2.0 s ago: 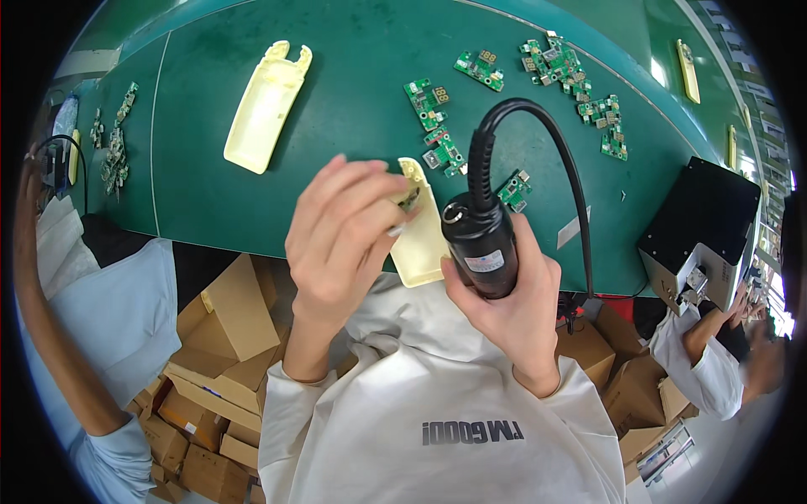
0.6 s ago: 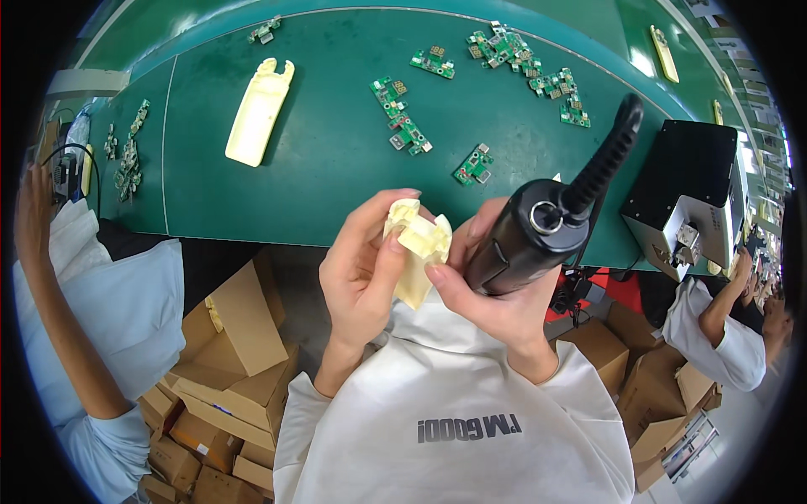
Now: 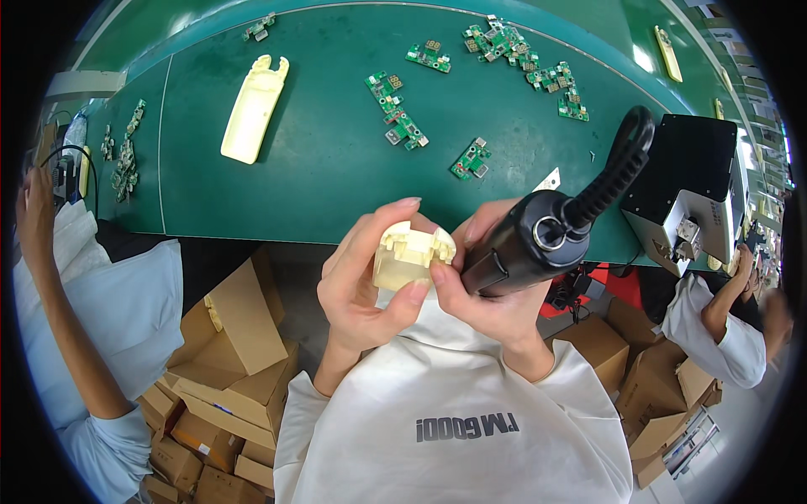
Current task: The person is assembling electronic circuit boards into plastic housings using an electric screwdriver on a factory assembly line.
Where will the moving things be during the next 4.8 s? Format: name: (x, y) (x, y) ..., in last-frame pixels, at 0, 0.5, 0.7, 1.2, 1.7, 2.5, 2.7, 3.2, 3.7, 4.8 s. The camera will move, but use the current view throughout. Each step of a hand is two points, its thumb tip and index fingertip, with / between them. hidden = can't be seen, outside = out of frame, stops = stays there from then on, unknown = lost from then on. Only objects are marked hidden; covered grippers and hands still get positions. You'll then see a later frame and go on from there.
black electric screwdriver: (526, 243) (527, 243) (527, 241) (521, 228) (580, 228) (588, 214) (591, 208) (562, 180) (550, 182) (502, 196)
pale yellow plastic housing: (410, 257) (415, 257) (417, 257) (417, 242) (406, 178) (416, 172) (416, 172) (454, 213) (461, 214) (445, 225)
small green circuit board: (472, 159) (472, 159) (472, 159) (472, 159) (472, 159) (501, 219) (494, 220) (496, 198) (489, 219) (459, 191)
left hand: (421, 276)/(402, 193) (421, 263)/(413, 201) (424, 263)/(414, 202) (412, 242)/(400, 181) (413, 178)/(397, 132) (478, 233)/(469, 221) (463, 240)/(468, 220) (449, 205)/(445, 148) (465, 225)/(487, 191) (449, 209)/(457, 171)
right hand: (428, 275)/(468, 233) (433, 271)/(472, 232) (437, 268)/(472, 231) (438, 253)/(473, 217) (514, 232)/(552, 209) (514, 232)/(563, 194) (508, 230)/(554, 186) (508, 204)/(538, 167) (491, 217)/(519, 179) (471, 223)/(514, 194)

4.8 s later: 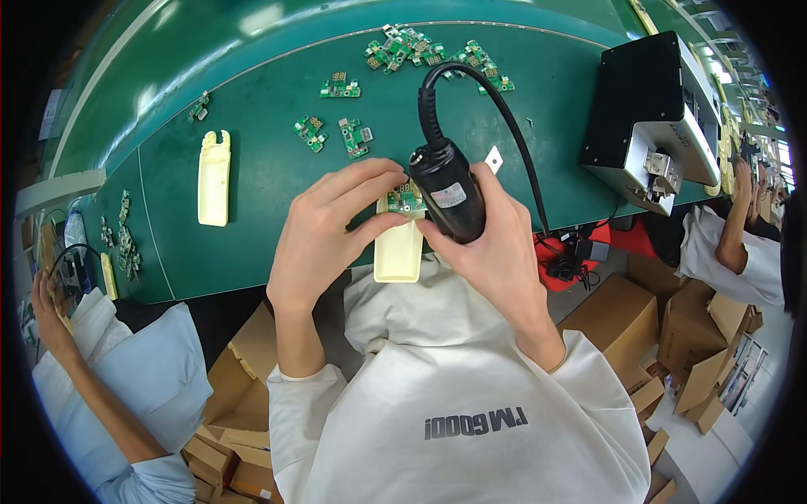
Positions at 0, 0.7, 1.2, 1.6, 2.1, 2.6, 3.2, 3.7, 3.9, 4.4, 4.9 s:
black electric screwdriver: (448, 192) (451, 195) (456, 184) (443, 167) (451, 164) (447, 160) (447, 160) (448, 160) (447, 154) (454, 162) (457, 101)
pale yellow plastic housing: (398, 234) (403, 236) (400, 234) (400, 234) (397, 238) (401, 236) (400, 236) (403, 236) (403, 235) (413, 215) (398, 124)
small green circuit board: (403, 199) (398, 203) (397, 204) (397, 203) (399, 206) (404, 204) (405, 206) (405, 209) (402, 204) (405, 182) (322, 113)
left hand: (399, 219)/(396, 181) (384, 226)/(381, 185) (387, 219)/(384, 184) (386, 220)/(383, 185) (389, 220)/(386, 185) (395, 218)/(394, 185) (395, 218)/(394, 188) (393, 221)/(395, 191) (393, 216)/(392, 186) (390, 187)/(392, 174) (308, 109)/(319, 93)
right hand: (425, 225)/(459, 186) (426, 226)/(462, 185) (420, 221)/(458, 179) (418, 210)/(452, 167) (427, 215)/(446, 165) (425, 217)/(450, 163) (416, 216)/(451, 165) (413, 213)/(462, 164) (416, 211)/(463, 162) (429, 203)/(451, 158) (426, 117)/(455, 88)

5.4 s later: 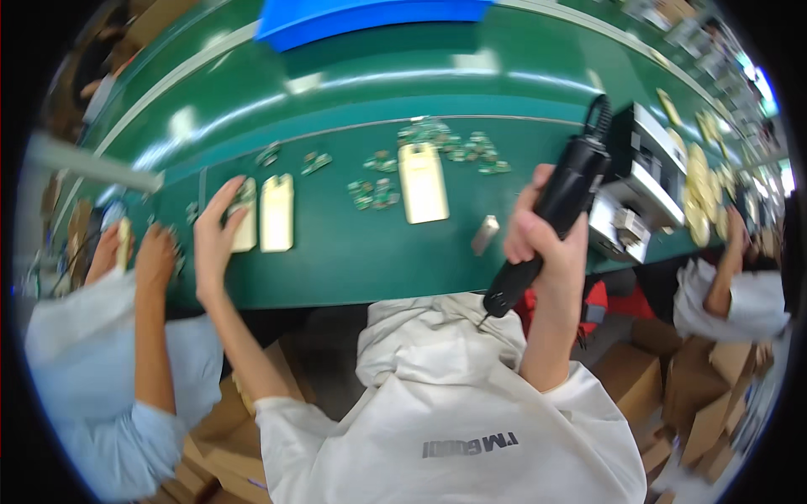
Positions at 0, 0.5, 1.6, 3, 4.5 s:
black electric screwdriver: (555, 214) (713, 292) (716, 239) (678, 234) (629, 224)
pale yellow housing with circuit board: (243, 215) (308, 239) (502, 264) (514, 261) (513, 260)
left hand: (241, 210)/(238, 183) (292, 221)/(286, 189) (493, 250)/(502, 226) (502, 247)/(510, 223) (506, 252)/(512, 227)
right hand: (519, 211)/(536, 173) (740, 286)/(743, 256) (704, 216)/(726, 202) (647, 254)/(639, 219) (571, 242)/(568, 209)

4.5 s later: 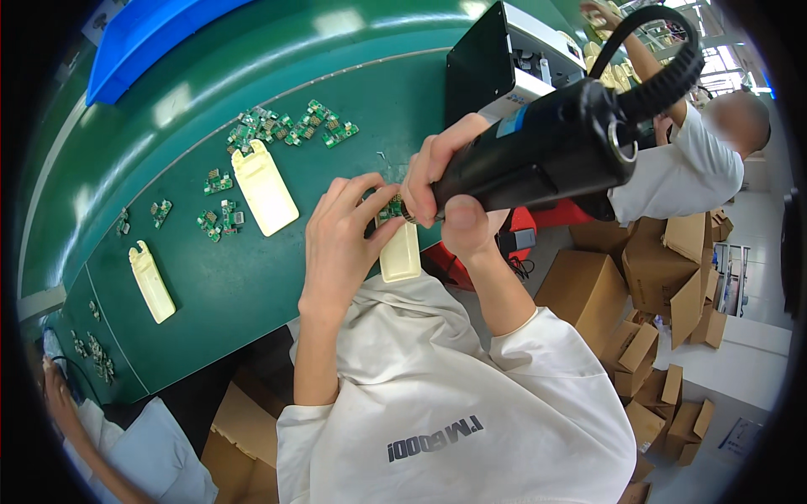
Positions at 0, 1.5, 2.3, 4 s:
pale yellow housing with circuit board: (398, 236) (261, 43) stops
pale yellow plastic housing: hidden (136, 303) (179, 303) (237, 293)
small green circuit board: hidden (127, 282) (161, 280) (228, 267)
left hand: (395, 224)/(390, 194) (136, 296)/(123, 262) (169, 291)/(143, 256) (236, 278)/(217, 247)

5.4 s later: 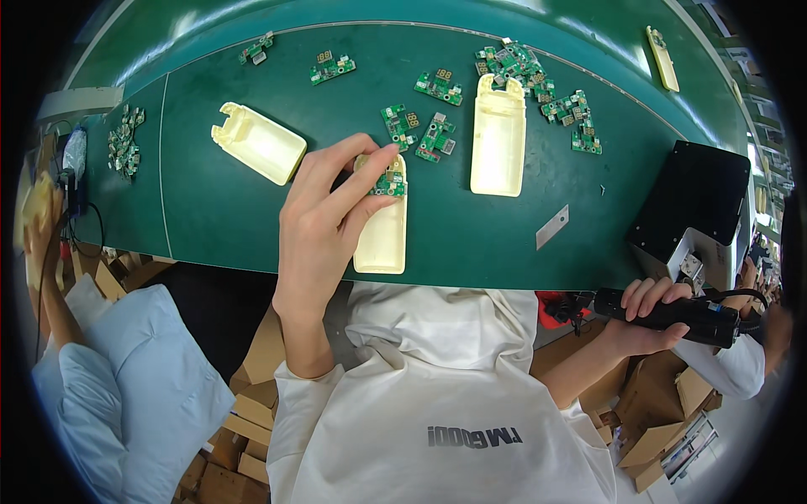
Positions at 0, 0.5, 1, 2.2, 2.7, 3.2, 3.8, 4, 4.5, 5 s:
pale yellow plastic housing: (381, 218) (381, 217) (381, 218) (404, 246) (405, 247) (416, 242) (414, 223) (414, 223) (368, 222) (329, 225)
small green circuit board: (387, 184) (387, 183) (386, 184) (411, 230) (414, 232) (420, 223) (393, 207) (317, 170) stops
left hand: (379, 201)/(389, 151) (386, 199)/(390, 151) (386, 199)/(390, 151) (405, 234)/(404, 207) (406, 233)/(404, 209) (420, 225)/(414, 199) (396, 217)/(376, 183) (339, 192)/(310, 164) (380, 213)/(362, 192) (324, 222)/(347, 173)

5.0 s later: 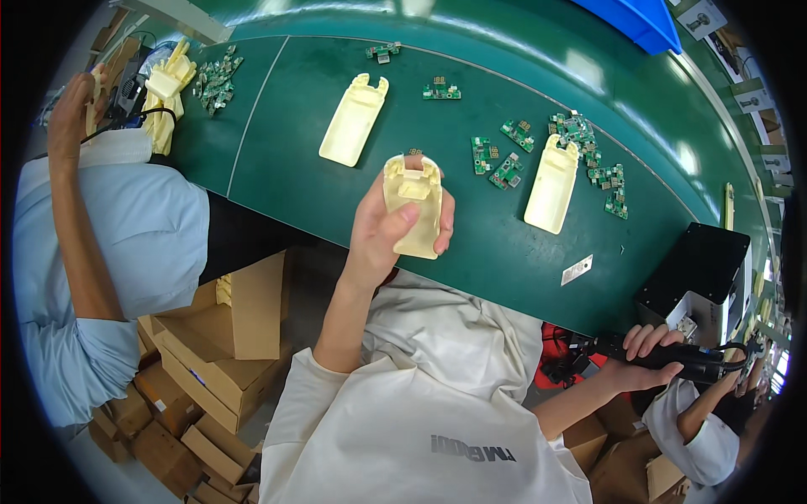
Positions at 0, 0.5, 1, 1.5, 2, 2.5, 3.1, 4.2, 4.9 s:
pale yellow plastic housing: (414, 207) (414, 220) (386, 205) (380, 204) (370, 212) (351, 210) (353, 208) (366, 209) (394, 303)
left hand: (412, 203)/(437, 173) (429, 229)/(431, 191) (381, 206)/(405, 175) (369, 194)/(396, 171) (352, 198)/(381, 178) (327, 191)/(349, 171) (327, 203)/(352, 174) (352, 213)/(371, 172) (385, 292)/(390, 278)

